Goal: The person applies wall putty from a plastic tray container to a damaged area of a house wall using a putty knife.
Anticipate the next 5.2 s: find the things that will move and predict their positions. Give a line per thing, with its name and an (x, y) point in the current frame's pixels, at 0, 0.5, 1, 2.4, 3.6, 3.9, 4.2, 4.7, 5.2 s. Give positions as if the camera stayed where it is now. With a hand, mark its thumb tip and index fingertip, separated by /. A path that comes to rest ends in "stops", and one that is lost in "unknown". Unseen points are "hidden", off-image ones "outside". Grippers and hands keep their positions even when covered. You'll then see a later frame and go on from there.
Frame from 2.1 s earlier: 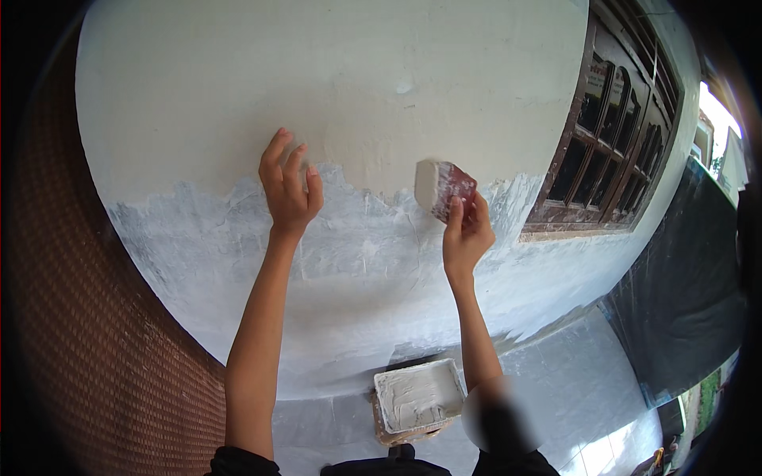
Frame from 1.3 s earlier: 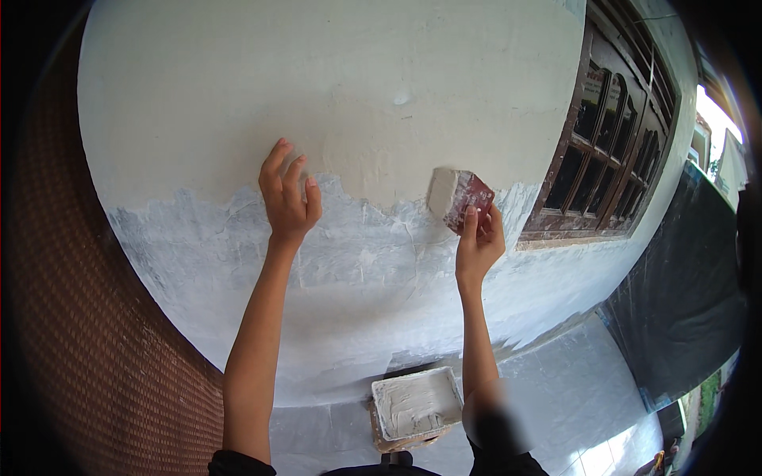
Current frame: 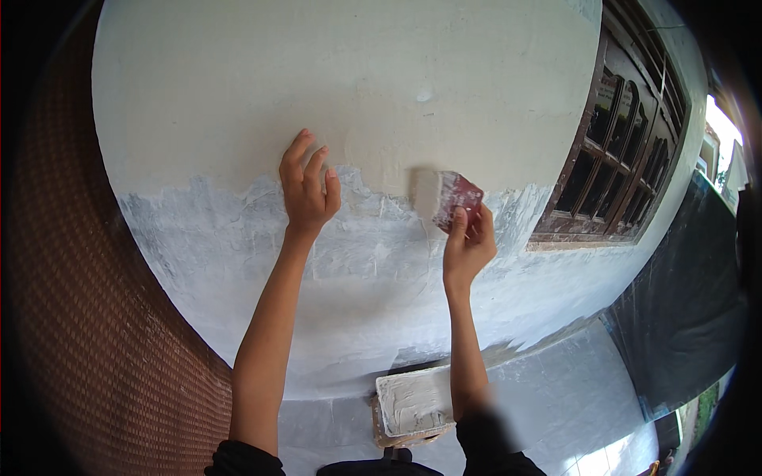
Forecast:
red plastic putty knife: (450, 200) (462, 201) (478, 203) (420, 189) (425, 190) (392, 189) (422, 188) (400, 181) (430, 184)
left hand: (329, 167)/(324, 147) (326, 169)/(321, 149) (327, 169)/(322, 150) (325, 168)/(320, 149) (328, 169)/(322, 150) (326, 168)/(321, 149) (327, 169)/(321, 150) (328, 170)/(324, 152) (340, 175)/(337, 157)
right hand: (460, 208)/(467, 201) (473, 211)/(481, 204) (488, 213)/(495, 207) (435, 196)/(443, 188) (436, 197)/(444, 188) (412, 198)/(419, 187) (436, 197)/(444, 187) (417, 188)/(426, 178) (444, 191)/(452, 183)

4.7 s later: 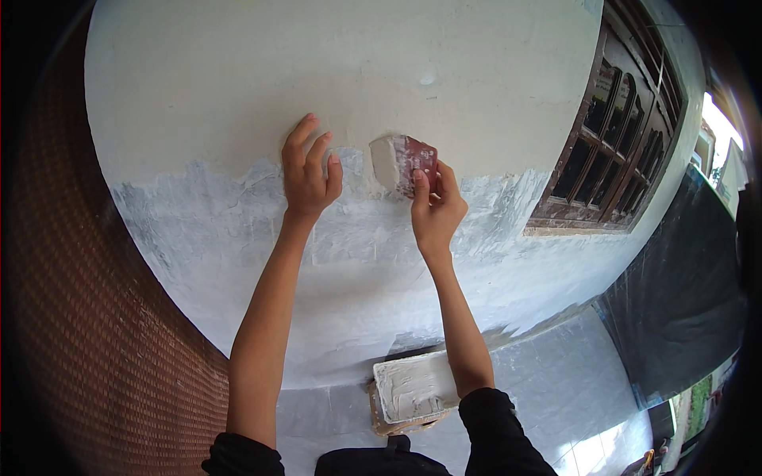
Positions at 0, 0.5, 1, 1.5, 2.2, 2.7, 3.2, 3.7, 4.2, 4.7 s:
red plastic putty knife: (405, 164) (434, 168) (485, 185) (512, 268) (473, 386) (440, 397) (432, 403) (431, 407) (430, 403) (442, 369)
left hand: (332, 153)/(329, 134) (344, 158)/(343, 139) (349, 178)/(346, 154) (408, 318)/(397, 296) (419, 419)/(407, 409) (418, 418)/(403, 409) unknown
right hand: (422, 172)/(431, 162) (447, 175)/(455, 167) (496, 194)/(503, 188) (525, 271)/(524, 261) (478, 388)/(479, 383) (446, 395)/(442, 392) (443, 402)/(435, 400) (436, 402)/(433, 401) (429, 396)/(425, 394) (447, 362)/(440, 361)

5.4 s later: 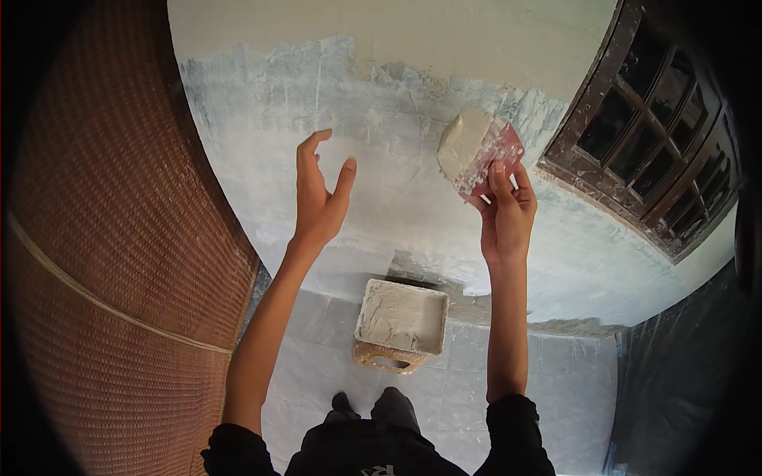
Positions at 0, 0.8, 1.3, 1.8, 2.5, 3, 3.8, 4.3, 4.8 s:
red plastic putty knife: (481, 154) (435, 12) (419, 42) (343, 61) (351, 68) (353, 83) (354, 114) (383, 77) (390, 65)
left hand: (350, 163)/(328, 134) (285, 29)/(274, 5) (312, 58)/(306, 37) (301, 48)/(292, 32) (298, 52)/(292, 39) (297, 54)/(288, 38) (305, 56)/(300, 42) (307, 36)/(299, 24) (303, 39)/(295, 25)
right hand: (497, 165)/(493, 157) (449, 21)/(449, 18) (428, 50)/(435, 43) (348, 81)/(334, 61) (347, 92)/(335, 74) (351, 106)/(338, 88) (355, 138)/(341, 118) (389, 86)/(398, 77) (390, 73)/(403, 65)

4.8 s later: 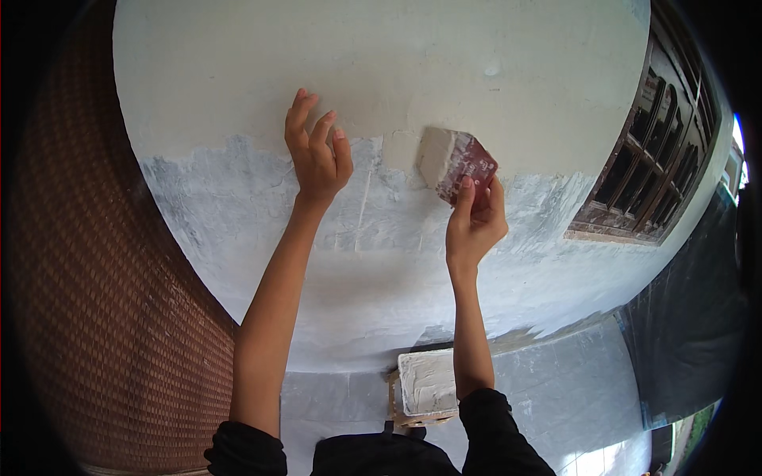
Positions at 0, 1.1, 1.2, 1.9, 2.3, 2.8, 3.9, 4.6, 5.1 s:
red plastic putty knife: (457, 164) (458, 157) (460, 158) (447, 160) (466, 167) (464, 157) (481, 170) (494, 180) (424, 163)
right hand: (461, 177)/(471, 164) (458, 160)/(480, 152) (458, 160)/(482, 152) (449, 161)/(477, 161) (471, 165)/(496, 163) (471, 155)/(495, 154) (490, 174)/(511, 170) (498, 180)/(516, 178) (428, 168)/(453, 157)

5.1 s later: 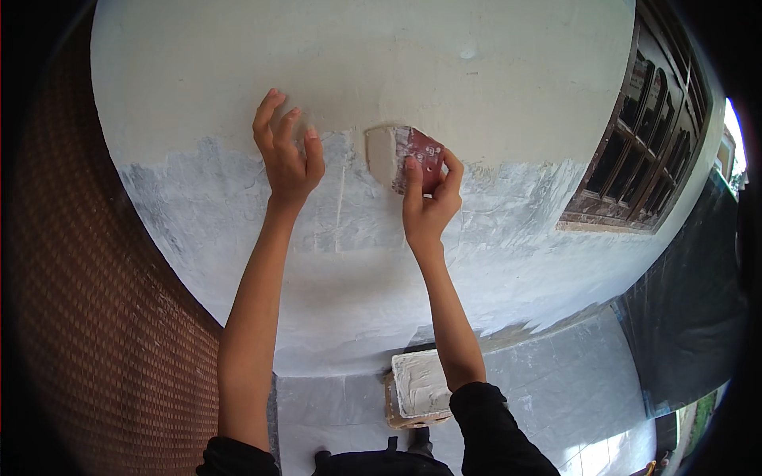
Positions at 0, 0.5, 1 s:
red plastic putty knife: (405, 158) (430, 146) (484, 145)
right hand: (409, 164)/(435, 151) (436, 146)/(460, 139) (486, 141)/(506, 140)

